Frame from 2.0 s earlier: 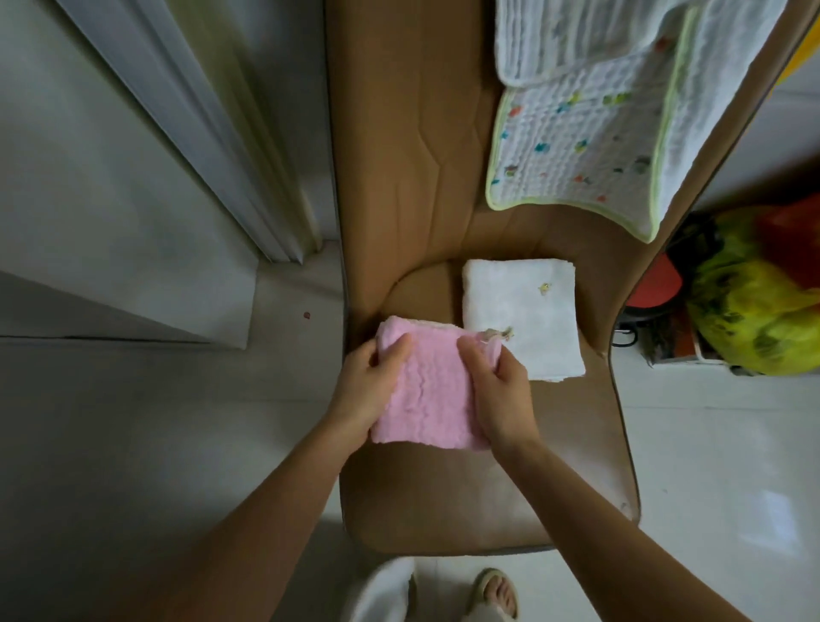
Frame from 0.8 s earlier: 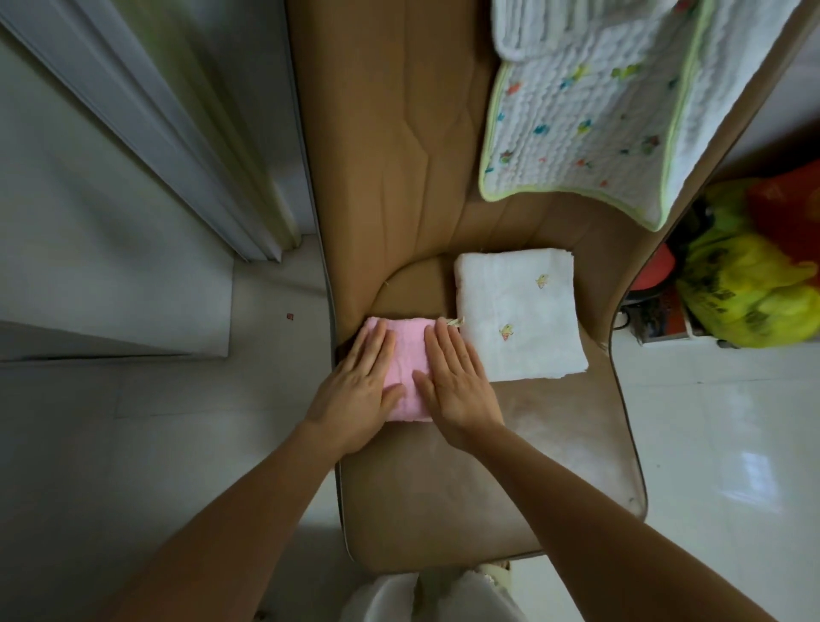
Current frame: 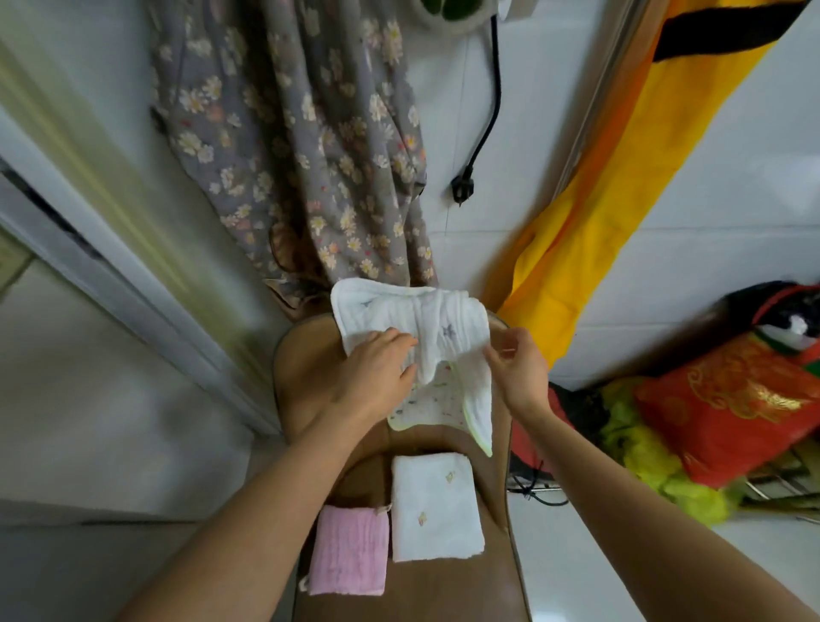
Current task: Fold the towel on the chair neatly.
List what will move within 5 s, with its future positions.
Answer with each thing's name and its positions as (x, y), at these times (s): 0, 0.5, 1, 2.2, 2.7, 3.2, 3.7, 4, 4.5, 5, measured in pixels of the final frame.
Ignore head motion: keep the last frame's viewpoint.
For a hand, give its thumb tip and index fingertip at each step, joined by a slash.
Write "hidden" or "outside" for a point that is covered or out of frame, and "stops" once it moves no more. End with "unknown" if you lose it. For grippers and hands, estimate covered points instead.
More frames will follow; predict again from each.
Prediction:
white towel with gray stars: (413, 323) (402, 328) (458, 372) outside outside outside outside outside outside outside
left hand: (415, 357)/(417, 332) (401, 335)/(399, 307) (420, 357)/(454, 312) outside outside outside outside outside outside outside
right hand: (486, 341)/(496, 336) (457, 327)/(467, 330) (488, 316)/(480, 317) outside outside outside outside outside outside outside/(413, 619)

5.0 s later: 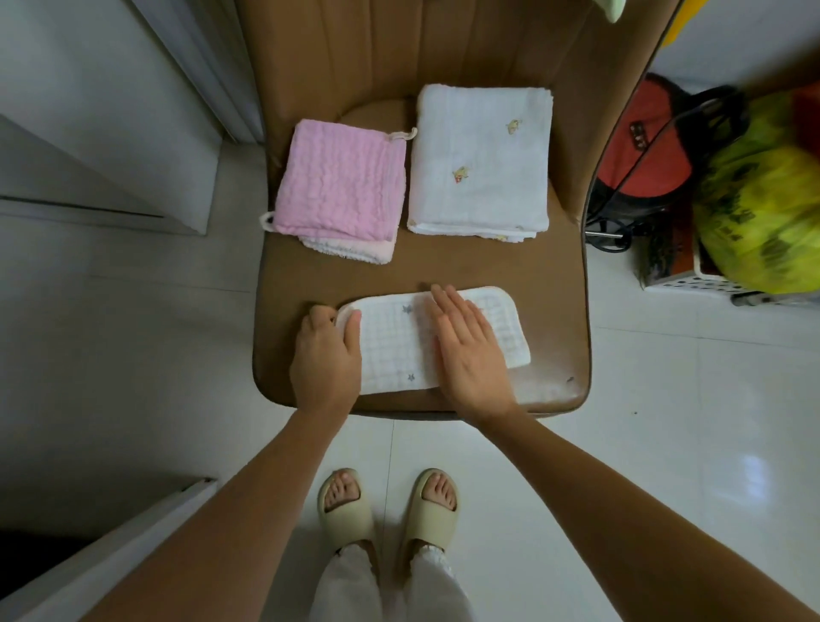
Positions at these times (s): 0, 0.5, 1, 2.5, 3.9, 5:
white towel with gray stars: (416, 341) (412, 344) (421, 341) (362, 373) (298, 334) (319, 297)
left hand: (354, 309)/(335, 318) (333, 311)/(320, 309) (341, 328)/(333, 346) (345, 348)/(354, 343) (259, 290)/(264, 293) (278, 241)/(274, 255)
right hand: (439, 337)/(431, 297) (420, 342)/(419, 298) (499, 312)/(530, 308) (450, 392)/(421, 346) (344, 293)/(350, 318) (400, 250)/(411, 274)

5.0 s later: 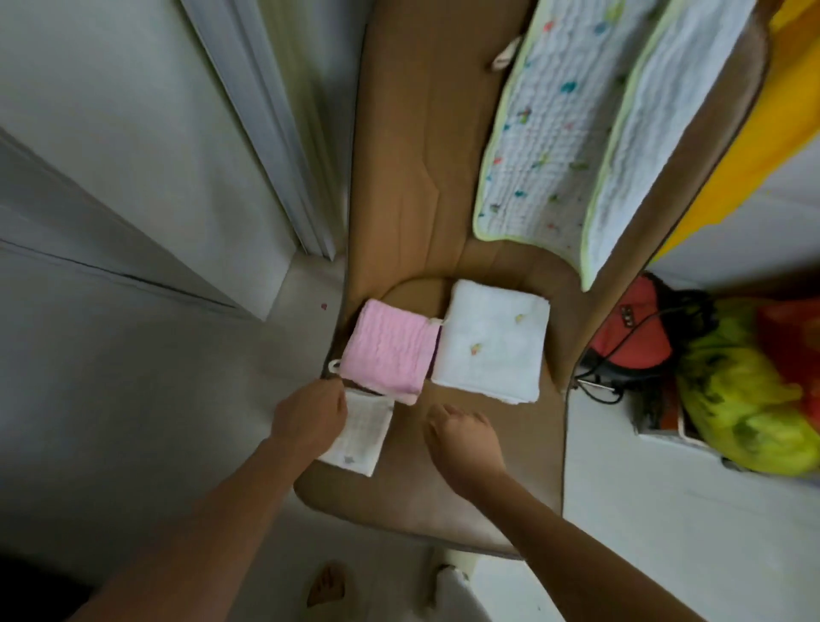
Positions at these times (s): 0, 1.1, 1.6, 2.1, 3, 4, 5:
green-trimmed towel with colorful prints: (596, 135) (581, 137) (541, 399) (493, 487) (473, 382) (499, 395) (475, 492)
left hand: (345, 390)/(339, 397) (716, 97)/(686, 136) (595, 474)/(538, 427) (372, 569)/(341, 541) (448, 469)/(447, 477) (488, 522)/(491, 505) (445, 591)/(420, 586)
right hand: (427, 418)/(432, 431) outside outside outside (511, 489)/(507, 458) (660, 567)/(638, 548) (562, 606)/outside

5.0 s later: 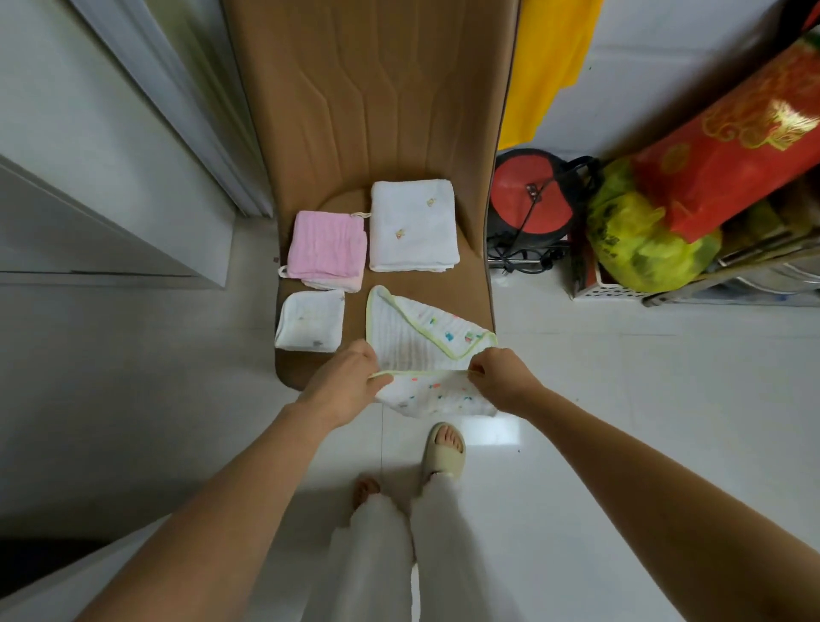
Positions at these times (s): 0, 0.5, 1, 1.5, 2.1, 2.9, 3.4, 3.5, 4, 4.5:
green-trimmed towel with colorful prints: (427, 353) (415, 349) (417, 351) (417, 345) (437, 272) (528, 162) (516, 154) (513, 125) (481, 289) (455, 318)
left hand: (388, 372)/(373, 379) (384, 311)/(386, 305) (382, 307)/(388, 302) (365, 305)/(369, 305) (369, 211)/(364, 218) (359, 22)/(372, 54) outside outside (332, 312)/(312, 299) (364, 272)/(364, 274)
right hand: (476, 369)/(478, 384) (453, 361)/(439, 352) (456, 364)/(436, 333) (483, 335)/(463, 314) (577, 278)/(535, 245) (710, 92)/(718, 79) outside outside (645, 260)/(652, 225) (544, 264)/(543, 258)

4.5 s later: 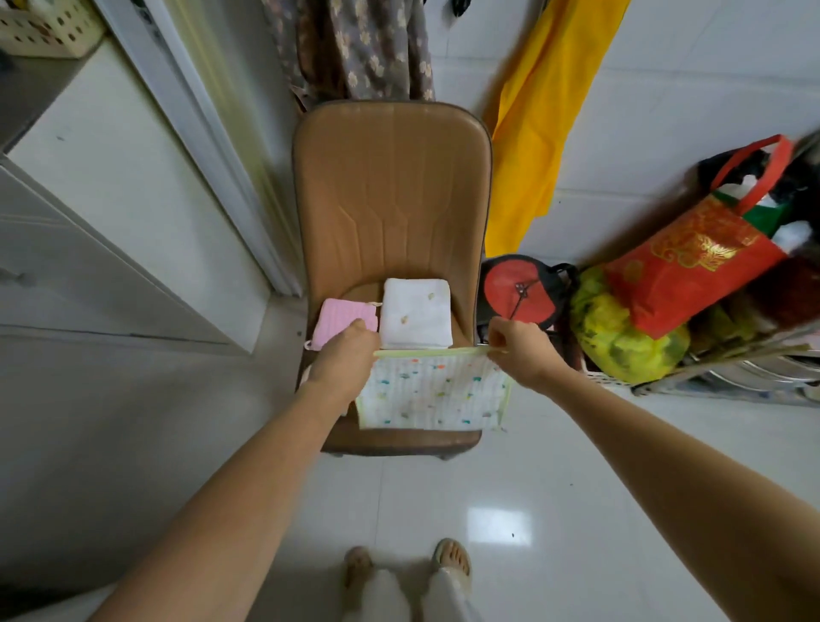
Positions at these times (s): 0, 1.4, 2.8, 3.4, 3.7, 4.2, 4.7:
green-trimmed towel with colorful prints: (432, 389) (422, 400) (421, 387) (433, 391) (416, 391) (402, 393) (402, 399)
left hand: (369, 351)/(369, 353) (383, 375)/(379, 371) (420, 389)/(414, 367) (432, 389)/(424, 366) (380, 381)/(376, 388) (398, 386)/(400, 375) (399, 390)/(404, 379)
right hand: (496, 353)/(495, 348) (449, 371)/(448, 361) (455, 366)/(469, 366) (475, 365)/(473, 376) (441, 358)/(441, 368) (408, 378)/(408, 378) (406, 385)/(407, 385)

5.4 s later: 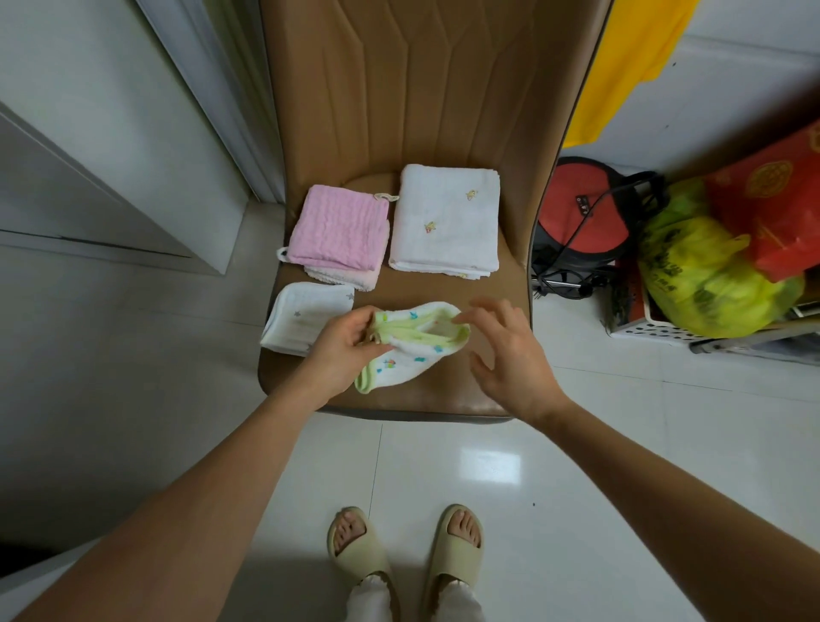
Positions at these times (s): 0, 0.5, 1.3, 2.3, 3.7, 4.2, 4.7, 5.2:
folded pink towel stack: (340, 232) (340, 232) (340, 232) (340, 232) (340, 232) (340, 232) (342, 232) (342, 248)
white towel with gray stars: (304, 317) (304, 317) (304, 317) (304, 317) hidden hidden (387, 203) (375, 235)
green-trimmed towel with colorful prints: (410, 344) (408, 348) (409, 362) (409, 373) (310, 316) (300, 336) (411, 188) (393, 210)
left hand: (394, 347)/(398, 326) (379, 328)/(389, 313) (371, 352)/(383, 368) (362, 329)/(363, 337) (282, 276)/(279, 288) (278, 285)/(282, 303) (323, 194)/(307, 208) (321, 221)/(318, 233)
right hand: (479, 357)/(459, 321) (443, 344)/(448, 341) (441, 369)/(413, 332) (438, 323)/(436, 336) (335, 294)/(350, 304) (293, 319)/(306, 323) (396, 163)/(418, 181) (377, 193)/(397, 202)

